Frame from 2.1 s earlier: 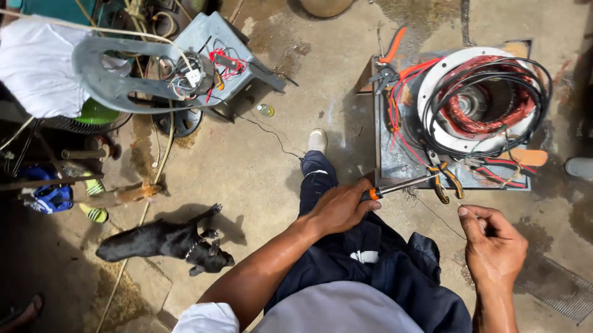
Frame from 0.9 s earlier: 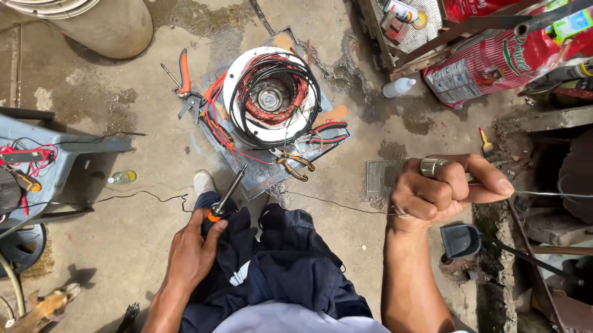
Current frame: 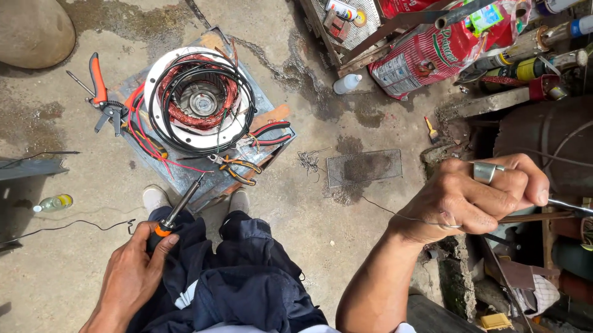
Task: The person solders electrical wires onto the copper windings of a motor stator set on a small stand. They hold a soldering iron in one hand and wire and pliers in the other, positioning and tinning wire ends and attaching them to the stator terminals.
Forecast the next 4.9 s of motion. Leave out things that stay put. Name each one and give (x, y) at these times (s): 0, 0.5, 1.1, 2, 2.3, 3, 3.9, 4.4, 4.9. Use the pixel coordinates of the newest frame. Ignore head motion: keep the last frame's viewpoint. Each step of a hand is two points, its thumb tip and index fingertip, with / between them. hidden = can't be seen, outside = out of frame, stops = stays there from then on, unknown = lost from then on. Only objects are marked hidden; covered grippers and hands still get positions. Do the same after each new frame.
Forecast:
orange and black soldering iron: (167, 225) (162, 223) (162, 214) (147, 205) (128, 197) (118, 199) (133, 201) (134, 203) (139, 209)
thin silver solder wire: (408, 218) (325, 246) (277, 243) (291, 193) (283, 203) (365, 237) outside outside outside
left hand: (173, 241)/(162, 236) (169, 237)/(160, 230) (168, 228)/(159, 224) (153, 219)/(144, 218) (137, 212)/(125, 208) (122, 217)/(116, 205) (136, 219)/(126, 206) (140, 219)/(130, 209) (143, 225)/(136, 216)
right hand: (541, 204)/(548, 203) (377, 235)/(380, 240) (311, 267)/(309, 276) (305, 177)/(303, 180) (320, 184)/(317, 186) (529, 289)/(525, 289) outside outside outside

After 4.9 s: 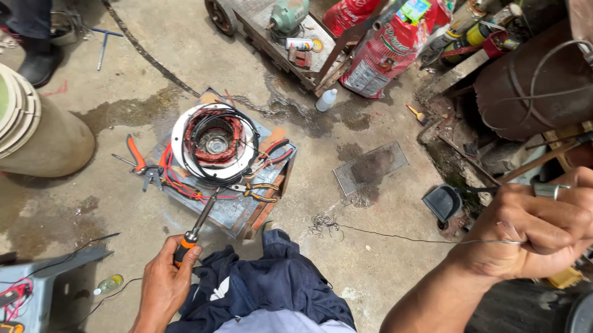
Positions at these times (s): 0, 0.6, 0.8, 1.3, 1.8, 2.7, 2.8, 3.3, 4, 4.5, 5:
orange and black soldering iron: (190, 239) (186, 222) (185, 228) hidden hidden (188, 230) (197, 230) (213, 236) stops
thin silver solder wire: (447, 242) (223, 294) (71, 329) (5, 330) (5, 325) (335, 192) (330, 193) (264, 190) stops
left hand: (197, 250)/(189, 246) (195, 232)/(189, 229) (196, 240)/(188, 237) (204, 272)/(197, 270) (199, 259)/(194, 257) (199, 241)/(192, 239) (207, 241)/(201, 239) (221, 245)/(215, 241) stops
right hand: (590, 225)/outside (287, 219)/(294, 230) (111, 294)/(129, 287) (24, 311)/(66, 291) (31, 307)/(75, 285) (351, 198)/(352, 190) (343, 201)/(344, 190) (273, 193)/(274, 194) (271, 194)/(272, 197) stops

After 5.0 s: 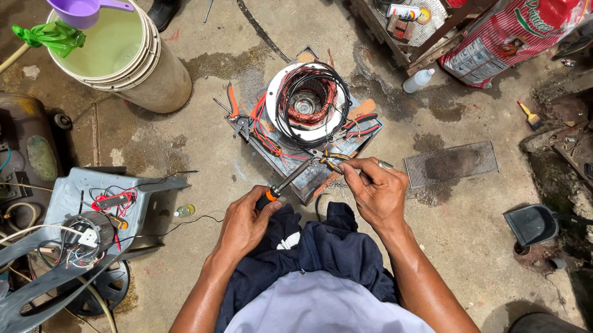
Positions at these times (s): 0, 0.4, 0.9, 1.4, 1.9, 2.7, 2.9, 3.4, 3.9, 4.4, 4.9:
thin silver solder wire: (335, 161) (335, 160) (334, 160) (334, 161) (334, 162) (334, 163) (334, 163) (334, 163) (333, 164) (364, 196) (369, 207)
left hand: (278, 205)/(272, 199) (278, 204)/(272, 199) (277, 204)/(274, 200) (277, 204)/(275, 199) (277, 204)/(275, 198) (277, 204)/(275, 199) (277, 204)/(276, 199) (277, 204)/(276, 199) (277, 205)/(275, 200) (272, 201)/(268, 197) (263, 193)/(265, 194)
right hand: (343, 165)/(343, 168) (342, 165)/(343, 168) (342, 164)/(342, 167) (342, 164)/(342, 167) (341, 165)/(342, 169) (342, 165)/(343, 169) (342, 165)/(343, 169) (343, 165)/(343, 168) (342, 166)/(342, 169) (361, 172)/(362, 172) (371, 178)/(370, 177)

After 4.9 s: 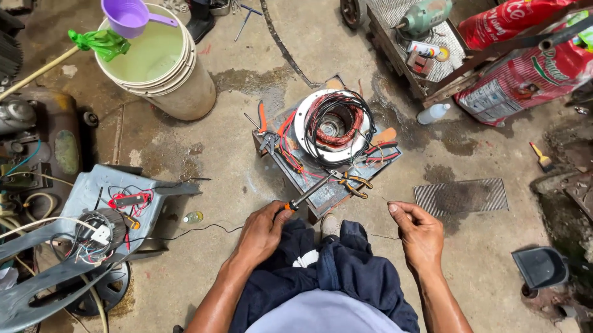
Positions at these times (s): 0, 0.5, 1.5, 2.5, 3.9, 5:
orange and black soldering iron: (293, 205) (286, 210) (301, 225) (311, 222) (319, 227) (314, 223)
thin silver solder wire: (389, 237) (398, 219) (478, 209) (409, 202) (374, 202) (369, 200)
left hand: (288, 213)/(288, 213) (286, 221)/(282, 215) (299, 231)/(298, 230) (309, 229)/(306, 226) (318, 236)/(312, 229) (318, 232)/(310, 225)
right hand: (394, 208)/(392, 208) (400, 232)/(404, 229) (497, 187)/(496, 182) (418, 209)/(416, 206) (380, 205)/(379, 206) (374, 202)/(375, 204)

